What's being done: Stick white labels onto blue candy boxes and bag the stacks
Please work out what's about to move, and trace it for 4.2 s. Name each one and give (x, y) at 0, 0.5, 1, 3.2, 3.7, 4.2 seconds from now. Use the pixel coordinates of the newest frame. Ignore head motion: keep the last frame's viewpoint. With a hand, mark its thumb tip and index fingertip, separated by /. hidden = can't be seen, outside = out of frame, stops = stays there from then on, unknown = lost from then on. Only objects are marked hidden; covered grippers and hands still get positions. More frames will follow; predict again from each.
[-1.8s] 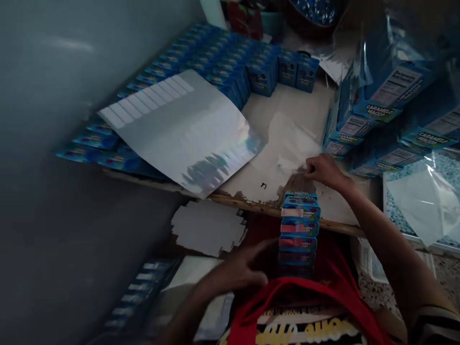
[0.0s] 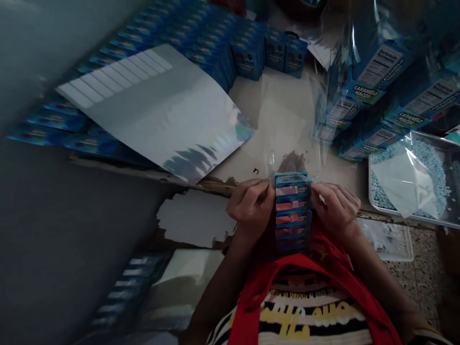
stack of blue candy boxes in a tray: (293, 211) (282, 213) (274, 213) (293, 201) outside outside
clear plastic bag: (289, 129) (279, 132) (268, 147) (298, 204) outside outside
left hand: (268, 185)/(269, 186) (262, 183)/(258, 182) (257, 199)/(255, 199) (276, 230)/(281, 201) outside outside
right hand: (314, 194)/(307, 190) (303, 208)/(294, 204) (301, 194)/(295, 189) (311, 220)/(307, 198) (364, 200)/(352, 178) (355, 195)/(345, 190)

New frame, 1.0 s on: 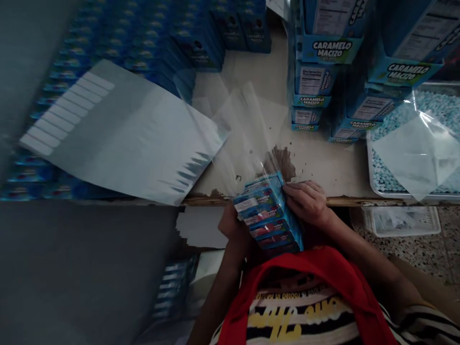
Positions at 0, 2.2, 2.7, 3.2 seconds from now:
stack of blue candy boxes in a tray: (269, 215) (283, 202) hidden hidden
clear plastic bag: (241, 149) (282, 210) hidden hidden
left hand: (246, 205)/(244, 205) (255, 249)/(266, 207) unknown
right hand: (287, 196)/(279, 192) (296, 229)/(296, 198) (347, 209)/(338, 174) (346, 192)/(338, 184)

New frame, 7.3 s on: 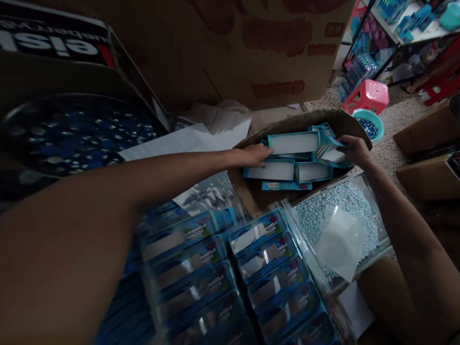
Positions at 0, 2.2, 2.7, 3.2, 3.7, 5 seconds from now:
blue and white cardboard tray: hidden outside (232, 344) (217, 335) (216, 339) (216, 339)
blue and white cardboard tray: hidden (204, 281) (185, 288) (185, 288) (186, 283) (179, 290)
bunch of blue candy boxes: hidden (65, 306) (65, 306) (97, 289) (90, 314) (137, 290)
bunch of blue candy boxes: hidden (134, 238) (134, 238) (134, 238) hidden (156, 217)
left hand: (263, 167)/(270, 157) outside (230, 344)/(222, 328) outside/(209, 322) (181, 320)/(186, 322) (190, 315)/(197, 308)
right hand: (334, 150)/(333, 146) (181, 292)/(183, 290) (133, 294)/(134, 280) (129, 283)/(90, 266) (125, 302)/(83, 276) (167, 220)/(148, 202)

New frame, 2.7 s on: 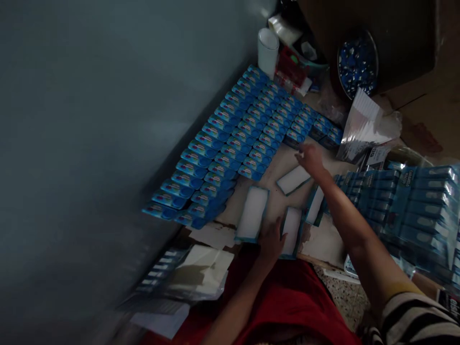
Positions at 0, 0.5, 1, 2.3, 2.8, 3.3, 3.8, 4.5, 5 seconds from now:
blue and white cardboard tray: (290, 232) (284, 218) (281, 220) (281, 220) (281, 220) (281, 220) (281, 220) (281, 220) hidden
bunch of blue candy boxes: (297, 133) (293, 136) (315, 149) (300, 155) stops
bunch of blue candy boxes: (333, 137) (333, 137) hidden (330, 135) (328, 141) (294, 183) (293, 176) stops
bunch of blue candy boxes: (321, 128) (321, 128) (321, 128) (321, 128) (321, 128) (321, 128) (321, 128) (316, 128) (293, 202)
left hand: (283, 231)/(281, 218) (272, 218)/(275, 207) (279, 190)/(281, 194) (280, 193)/(282, 194) (286, 193)/(290, 193) (278, 196)/(273, 181) (282, 183)/(283, 171) (276, 196)/(278, 189) unknown
right hand: (295, 155)/(294, 148) (287, 146)/(296, 123) (307, 157)/(329, 133) (329, 141)/(336, 125) (329, 145)/(332, 133) (295, 193)/(301, 176) (295, 177)/(303, 161) (315, 134)/(321, 121) (296, 212)/(300, 192)

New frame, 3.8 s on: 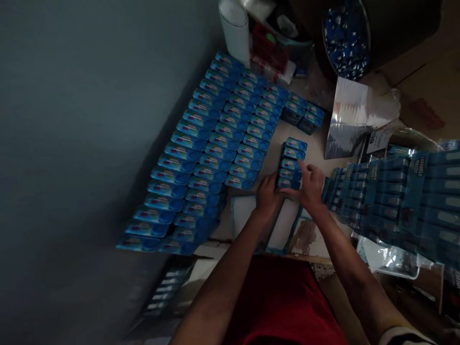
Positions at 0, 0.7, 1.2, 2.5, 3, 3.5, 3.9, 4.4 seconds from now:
bunch of blue candy boxes: (311, 119) (308, 118) (293, 210) (318, 216) (295, 208) (289, 197) (291, 197) (298, 202)
left hand: (279, 185)/(278, 171) (273, 202)/(275, 193) unknown
right hand: (291, 177)/(299, 158) (308, 126)/(313, 110) (298, 220)/(299, 196) (317, 224)/(320, 207) (298, 216)/(300, 197) (291, 206)/(293, 188) (298, 212)/(289, 196) (295, 216)/(298, 206)

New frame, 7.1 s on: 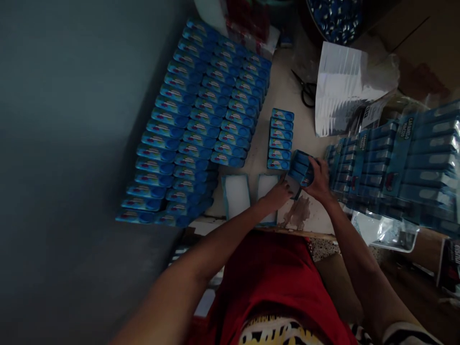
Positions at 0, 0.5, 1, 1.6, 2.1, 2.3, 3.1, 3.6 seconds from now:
blue and white cardboard tray: (295, 184) (294, 181) (260, 205) (260, 205) (260, 205) (260, 205) (299, 185) (282, 174)
bunch of blue candy boxes: (230, 150) (230, 150) (230, 150) (226, 152) (277, 204) (303, 197) (297, 194) (300, 186)
left hand: (286, 196)/(288, 198) (288, 197)/(290, 198) (283, 209)/(284, 205) (236, 218)/(239, 211) (271, 218)/(276, 214) (278, 208)/(275, 195) (284, 200)/(290, 187) (286, 195)/(290, 182)
right hand: (301, 179)/(309, 157) (301, 174)/(303, 148) (262, 165)/(262, 144) (224, 165)/(219, 134) (274, 220)/(280, 191) (298, 210)/(301, 194) (293, 204)/(290, 188) (289, 197)/(295, 177)

